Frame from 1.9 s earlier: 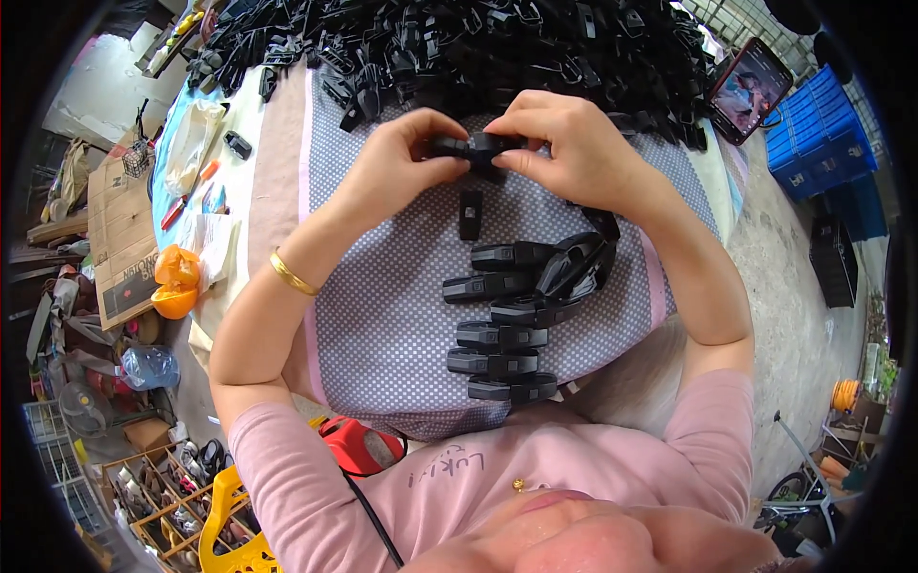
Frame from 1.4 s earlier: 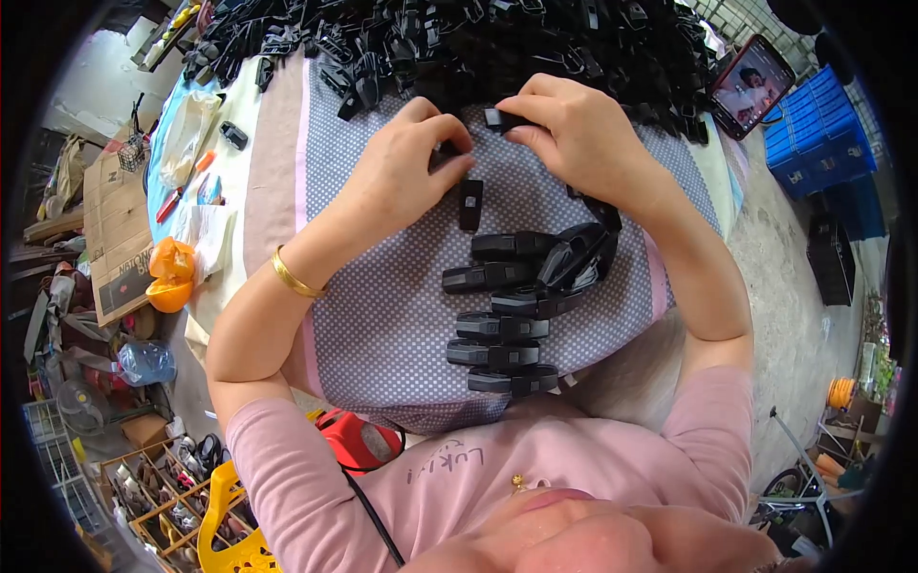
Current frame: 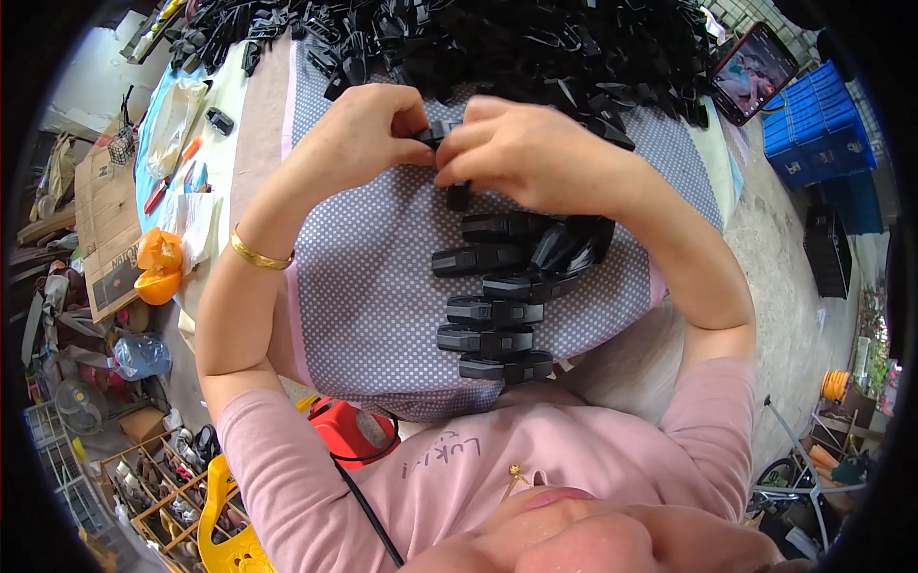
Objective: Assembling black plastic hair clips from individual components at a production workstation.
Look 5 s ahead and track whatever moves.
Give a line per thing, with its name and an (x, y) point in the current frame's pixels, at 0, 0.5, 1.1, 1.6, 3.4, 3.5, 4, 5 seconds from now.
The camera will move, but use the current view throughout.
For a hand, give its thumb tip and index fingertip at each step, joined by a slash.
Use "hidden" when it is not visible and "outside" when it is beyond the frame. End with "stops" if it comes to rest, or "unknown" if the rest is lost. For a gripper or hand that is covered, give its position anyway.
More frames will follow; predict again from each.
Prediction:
black plastic hair clip: (439, 136) (496, 295) stops
black plastic hair clip: hidden hidden (322, 41) (465, 143) (516, 248) stops
black plastic hair clip: hidden hidden hidden hidden (349, 67) (325, 56) (442, 152) (461, 157)
black clip lever piece: (458, 195) (511, 140) (501, 113) (513, 130) hidden hidden hidden hidden
black clip lever piece: hidden hidden hidden hidden hidden hidden (503, 155) (483, 156)
left hand: (425, 156)/(409, 133) (414, 124)/(397, 98) (337, 51)/(324, 21) (447, 157)/(442, 132) (351, 81)/(350, 36) (334, 63)/(330, 24) (410, 147)/(422, 134) (457, 175)/(442, 152)
right hand: (477, 181)/(443, 165) (516, 150)/(501, 122) (502, 134)/(496, 106) (514, 141)/(513, 118) (493, 162)/(465, 147) (503, 164)/(470, 154) (507, 162)/(486, 138) (483, 167)/(475, 143)

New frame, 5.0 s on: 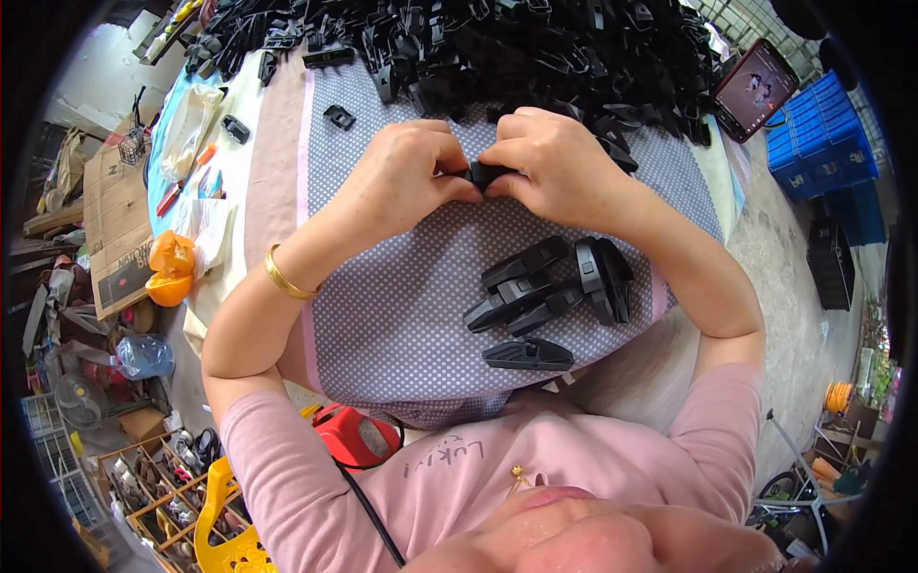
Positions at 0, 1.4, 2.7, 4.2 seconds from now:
black plastic hair clip: (473, 175) (518, 259) stops
black plastic hair clip: hidden (449, 166) (503, 213) (503, 213)
left hand: (468, 191)/(454, 168) (451, 151)/(446, 144) (469, 196)/(460, 174) (464, 188)/(448, 162)
right hand: (493, 184)/(486, 160) (481, 164)/(472, 149) (498, 169)/(493, 138) (524, 174)/(513, 149)

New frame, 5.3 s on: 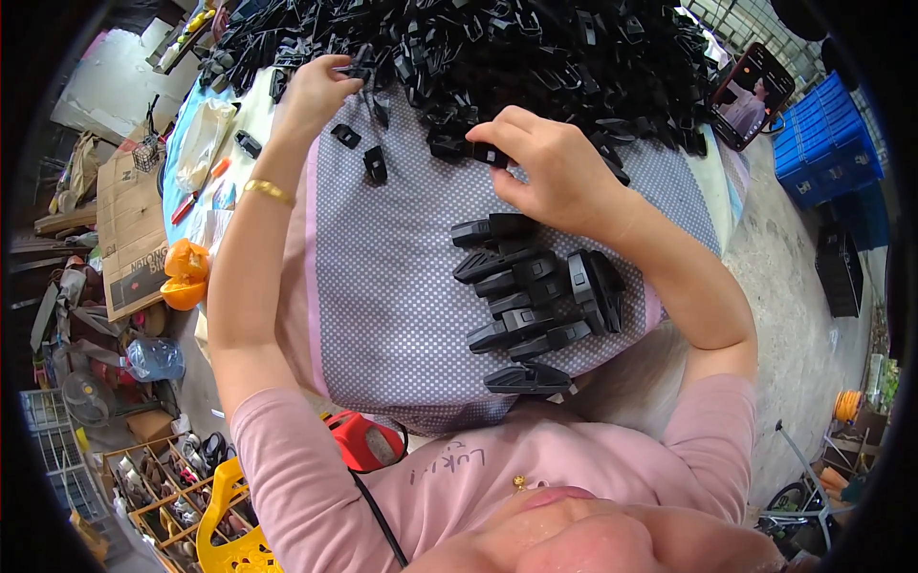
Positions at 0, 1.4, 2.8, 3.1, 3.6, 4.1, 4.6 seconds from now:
black plastic hair clip: (359, 69) (457, 172) (468, 227) stops
black plastic hair clip: (335, 78) (335, 78) (342, 87) (429, 149) (458, 180) (448, 187) (457, 196)
black clip lever piece: hidden hidden (463, 169) (500, 179) (494, 179) (488, 179) hidden
left hand: (351, 83)/(342, 64) (443, 185)/(454, 165) (330, 96)/(322, 85) (429, 171)/(409, 157) (433, 179)/(459, 150) (445, 200)/(437, 178) (454, 205)/(446, 187)
right hand: (494, 175)/(478, 141) (495, 164)/(478, 133) (474, 181)/(469, 162) (509, 182)/(489, 169) (505, 181)/(489, 165) (502, 182)/(482, 158) (504, 197)/(487, 176)

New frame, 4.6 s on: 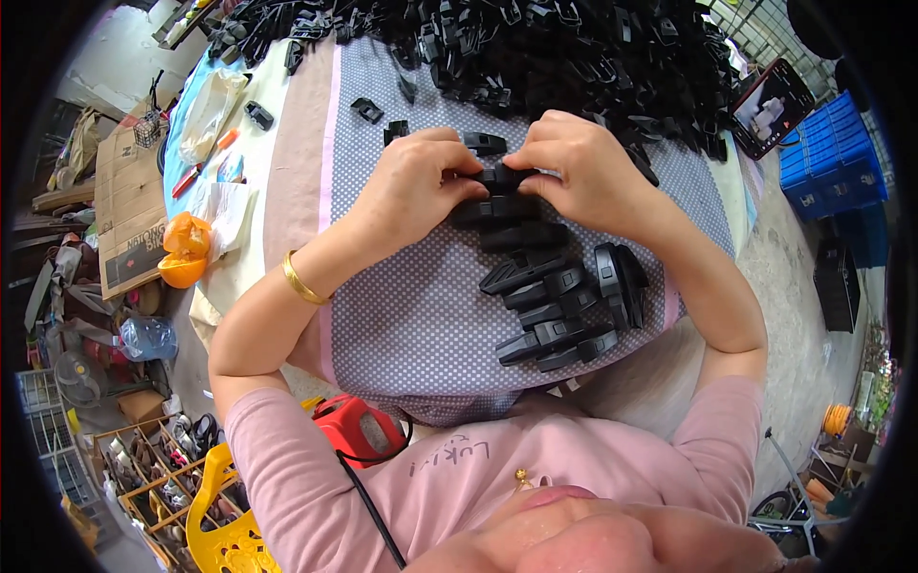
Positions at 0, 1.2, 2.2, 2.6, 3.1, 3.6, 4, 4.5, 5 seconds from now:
black plastic hair clip: (491, 179) (520, 264) stops
black plastic hair clip: (483, 143) (467, 158) (494, 189) stops
black plastic hair clip: hidden hidden (458, 45) (492, 142) (478, 144) (478, 150) (483, 156) (491, 167) (515, 206)
black clip lever piece: hidden hidden hidden (542, 129) (519, 125) (516, 136) (525, 151) hidden hidden
left hand: (475, 190)/(468, 171) (443, 175)/(438, 152) (473, 42)/(455, 27) (473, 141)/(460, 140) (450, 158)/(470, 130) (456, 162)/(464, 141) (455, 163)/(462, 146) (465, 177)/(472, 157) (464, 112)/(449, 101)
right hand: (528, 185)/(512, 162) (516, 153)/(503, 129) (537, 125)/(540, 94) (552, 143)/(556, 117) (528, 132)/(522, 106) (513, 136)/(508, 118) (530, 160)/(528, 134) (515, 173)/(509, 149) (533, 150)/(542, 120)

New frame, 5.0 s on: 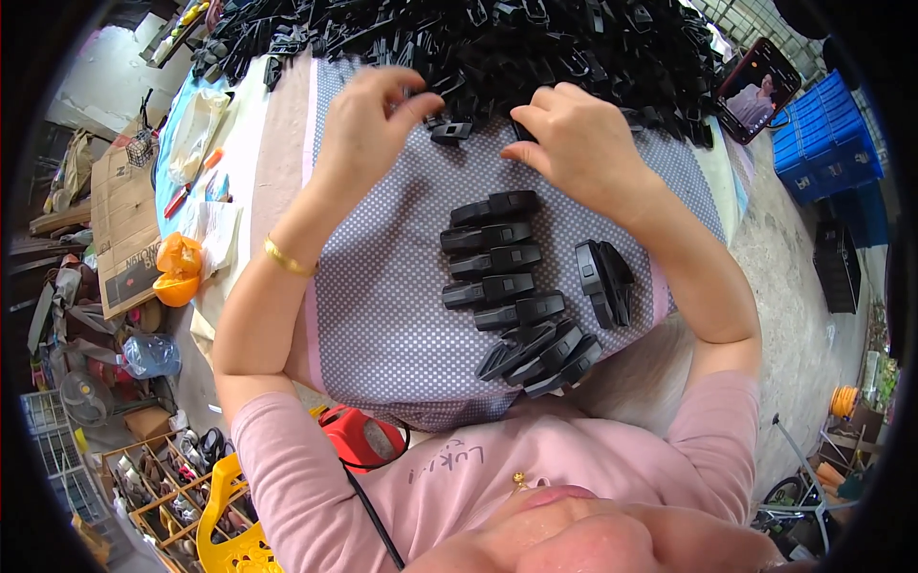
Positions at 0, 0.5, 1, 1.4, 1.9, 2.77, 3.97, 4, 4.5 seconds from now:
black plastic hair clip: hidden (388, 109) (434, 182) (467, 162) (477, 166) (506, 240) stops
black plastic hair clip: hidden hidden hidden hidden hidden (406, 77) (491, 176) (494, 181) (509, 216)
black clip lever piece: (522, 132) (515, 156) (504, 184) (495, 149) hidden hidden hidden hidden hidden
black clip lever piece: hidden hidden hidden hidden hidden (507, 140) (509, 170) (509, 170) hidden
left hand: (441, 117)/(427, 106) (406, 122)/(370, 116) (419, 173)/(427, 150) (466, 177)/(454, 155) (459, 183)/(450, 161) (395, 114)/(392, 95) (464, 191)/(463, 174) (465, 194)/(466, 178) (391, 82)/(363, 68)
right hand: (513, 150)/(520, 119) (503, 172)/(497, 133) (519, 191)/(491, 166) (509, 159)/(498, 136) (507, 161)/(494, 140) (518, 142)/(499, 114) (519, 178)/(516, 157) (521, 180)/(518, 159) (464, 157)/(455, 130)

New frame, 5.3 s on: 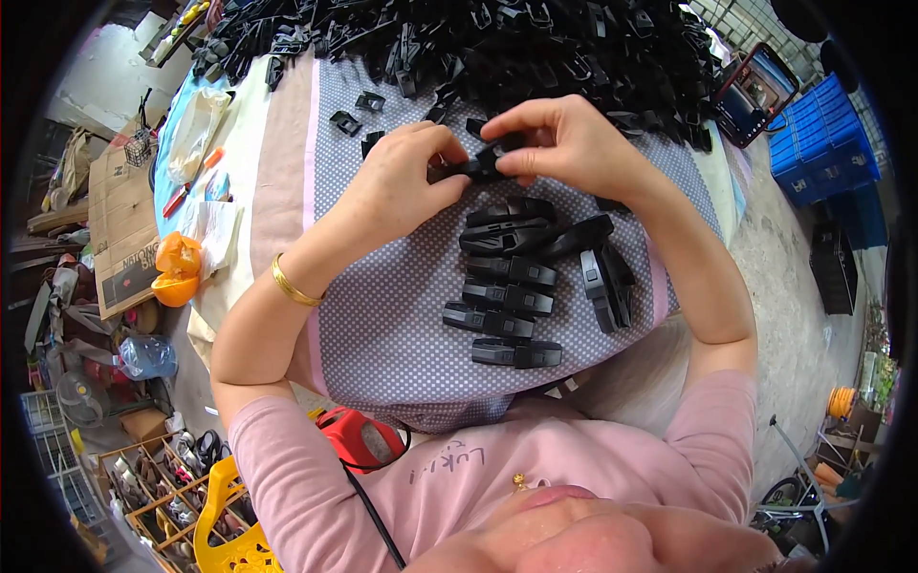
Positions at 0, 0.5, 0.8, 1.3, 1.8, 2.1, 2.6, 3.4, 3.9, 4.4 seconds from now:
black plastic hair clip: (466, 169) (487, 168) (491, 177) (495, 201) stops
black plastic hair clip: hidden hidden hidden (398, 43) (451, 157) (475, 161) (466, 166) (499, 196) stops
black plastic hair clip: hidden hidden hidden hidden hidden hidden hidden hidden (386, 61) (452, 152)
black clip lever piece: (502, 148) (524, 155) hidden hidden hidden hidden hidden hidden hidden hidden
black clip lever piece: hidden hidden hidden (482, 137) (508, 126) (492, 136) (509, 154) hidden hidden hidden
left hand: (455, 180)/(454, 158) (463, 180)/(453, 161) (468, 184)/(462, 165) (416, 48)/(388, 42) (420, 130)/(430, 123) (461, 173)/(463, 152) (457, 178)/(450, 157) (468, 188)/(464, 168) (390, 57)/(373, 50) (447, 142)/(451, 137)
right hand: (501, 157)/(488, 131) (535, 164)/(530, 144) (516, 189)/(508, 164) (485, 156)/(482, 128) (524, 145)/(515, 131) (512, 130)/(495, 113) (508, 170)/(499, 142) (505, 165)/(501, 145) (498, 147)/(491, 124) (508, 171)/(488, 157)

